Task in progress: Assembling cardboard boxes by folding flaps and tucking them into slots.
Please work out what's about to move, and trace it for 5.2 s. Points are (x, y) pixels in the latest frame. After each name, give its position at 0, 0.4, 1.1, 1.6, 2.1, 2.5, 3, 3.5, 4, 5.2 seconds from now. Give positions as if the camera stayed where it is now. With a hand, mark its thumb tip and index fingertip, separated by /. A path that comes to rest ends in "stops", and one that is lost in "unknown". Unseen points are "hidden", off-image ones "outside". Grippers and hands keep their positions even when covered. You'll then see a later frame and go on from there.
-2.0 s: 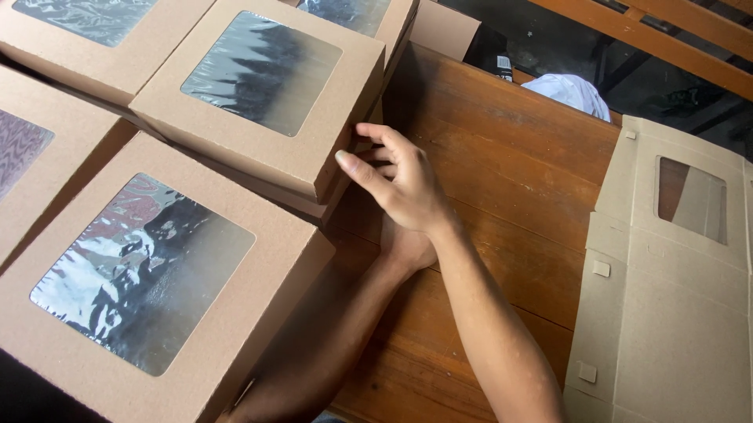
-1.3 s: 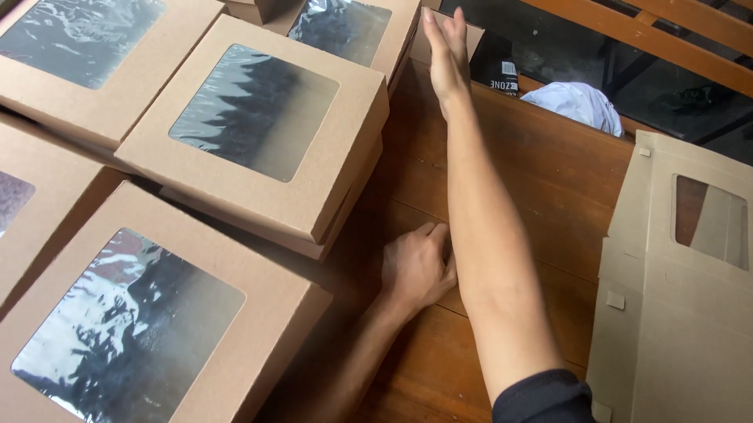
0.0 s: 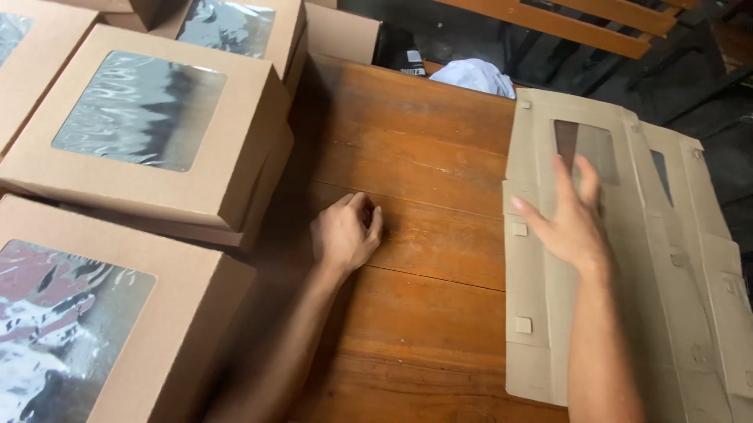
right hand: (515, 204)/(556, 160) (520, 240)/(572, 210) (522, 293)/(576, 233) (520, 298)/(573, 235) stops

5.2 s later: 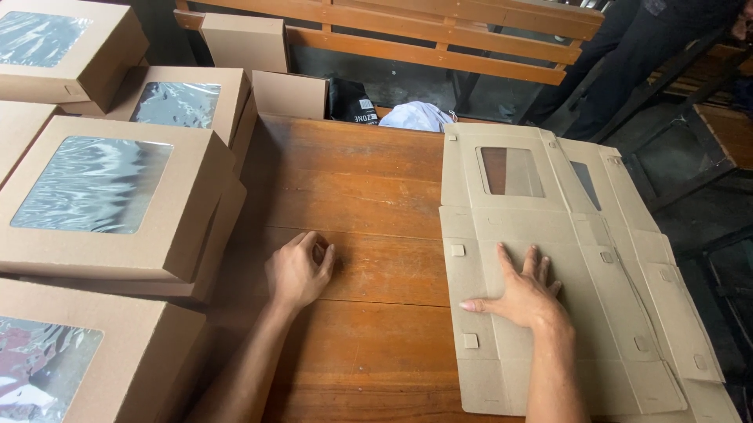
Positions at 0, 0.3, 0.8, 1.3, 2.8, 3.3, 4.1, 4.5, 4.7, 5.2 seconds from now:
flat cardboard box blank with window: (528, 250) (528, 250) (528, 250) (528, 250) (528, 250) (528, 250) (531, 246) (533, 247) (537, 246) (545, 239)
right hand: (461, 308)/(502, 246) (462, 308)/(503, 246) (462, 310)/(503, 247) (462, 308)/(503, 246) (471, 274)/(497, 243) (447, 271)/(455, 243) (451, 275)/(463, 247) (491, 284)/(504, 291) (503, 290)/(510, 294) (528, 263)/(529, 219)

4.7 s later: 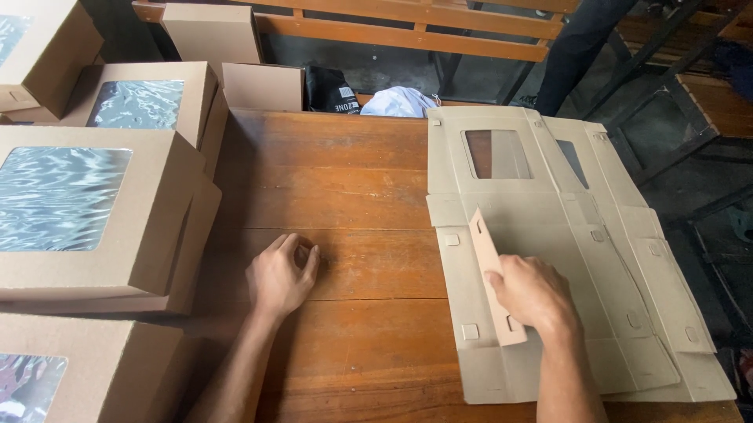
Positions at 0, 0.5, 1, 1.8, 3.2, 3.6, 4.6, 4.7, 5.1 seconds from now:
flat cardboard box blank with window: (524, 233) (531, 226) (509, 226) (474, 229) (455, 223) (457, 219) stops
right hand: (491, 280)/(499, 283) (514, 252)/(514, 206) (480, 236)/(486, 215) (403, 274)/(399, 251) (389, 273)/(389, 260) (395, 264)/(397, 247) (389, 278)/(396, 265) (393, 277)/(400, 265) (385, 285)/(405, 267)

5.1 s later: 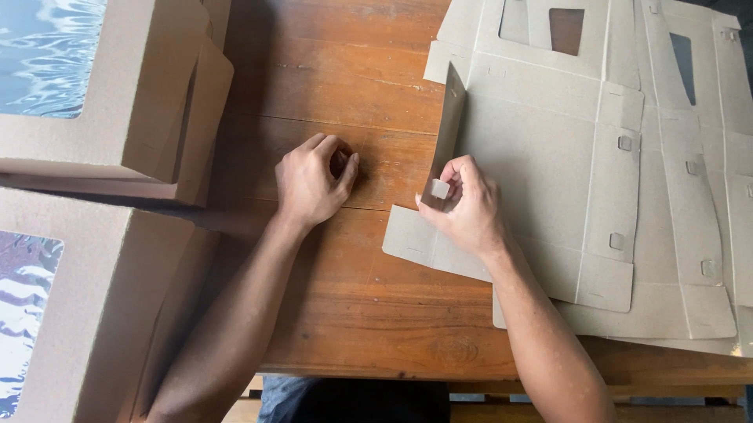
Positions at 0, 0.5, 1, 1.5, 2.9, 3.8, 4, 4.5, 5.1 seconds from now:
flat cardboard box blank with window: (531, 123) (529, 125) (530, 124) (489, 124) (456, 99) (458, 95) (434, 90) (435, 96) (441, 104)
left hand: (353, 158)/(347, 158) (354, 157)/(346, 157) (358, 156)/(352, 155) (393, 171)/(394, 197) (338, 150)/(330, 125) (341, 158)/(349, 150) (303, 149)/(314, 140) (288, 138)/(303, 131) (368, 169)/(354, 167)
right hand: (420, 199)/(447, 182) (422, 200)/(439, 179) (431, 195)/(442, 174) (389, 233)/(398, 179) (445, 203)/(448, 176) (393, 248)/(381, 231) (417, 240)/(405, 221) (436, 203)/(463, 203) (433, 186)/(473, 198)

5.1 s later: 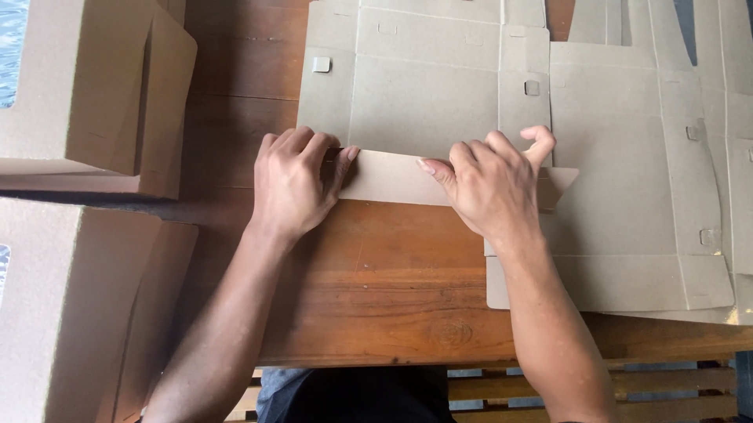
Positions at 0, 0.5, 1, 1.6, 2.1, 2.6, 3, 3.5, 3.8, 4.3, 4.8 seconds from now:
flat cardboard box blank with window: (426, 73) (412, 72) (412, 73) (408, 69) (408, 70) (404, 68) (410, 71) (405, 80) (407, 85) (395, 83) (408, 82)
left hand: (350, 149)/(334, 148) (340, 147)/(329, 120) (387, 206)/(383, 167) (395, 194)/(378, 159) (202, 90)/(158, 20) (207, 77)/(179, 78) (213, 79)/(184, 85) (210, 81)/(183, 83) (194, 78)/(185, 77) (213, 82)/(190, 83) (213, 90)/(193, 87)
right hand: (421, 165)/(464, 175) (432, 162)/(446, 139) (411, 179)/(417, 162) (402, 202)/(405, 178) (400, 208)/(396, 167) (390, 184)/(361, 167) (394, 195)/(372, 169) (397, 186)/(349, 159) (362, 205)/(348, 165) (370, 186)/(342, 167) (341, 201)/(332, 167)

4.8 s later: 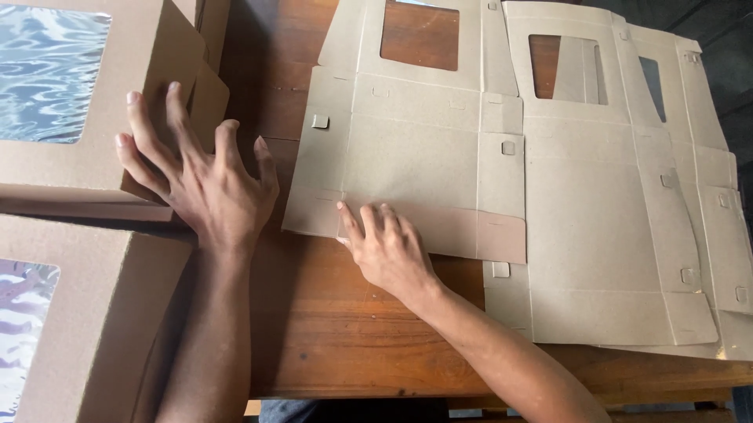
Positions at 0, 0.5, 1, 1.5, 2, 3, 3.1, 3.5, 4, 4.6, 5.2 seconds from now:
left hand: (251, 135)/(234, 132) (254, 140)/(234, 131) (251, 144)/(234, 130) (253, 149)/(234, 133) (256, 144)/(238, 133) (254, 145)/(239, 136) (256, 145)/(239, 136) (254, 137)/(241, 134) (249, 143)/(228, 128) (257, 143)/(239, 134) (260, 150)/(238, 136)
right hand: (351, 235)/(344, 203) (354, 229)/(350, 203) (340, 236)/(324, 203) (341, 226)/(335, 211) (347, 240)/(345, 218) (323, 238)/(318, 212) (298, 248)/(320, 213) (288, 238)/(316, 211) (360, 254)/(358, 211) (364, 234)/(351, 224) (362, 218)/(368, 210)

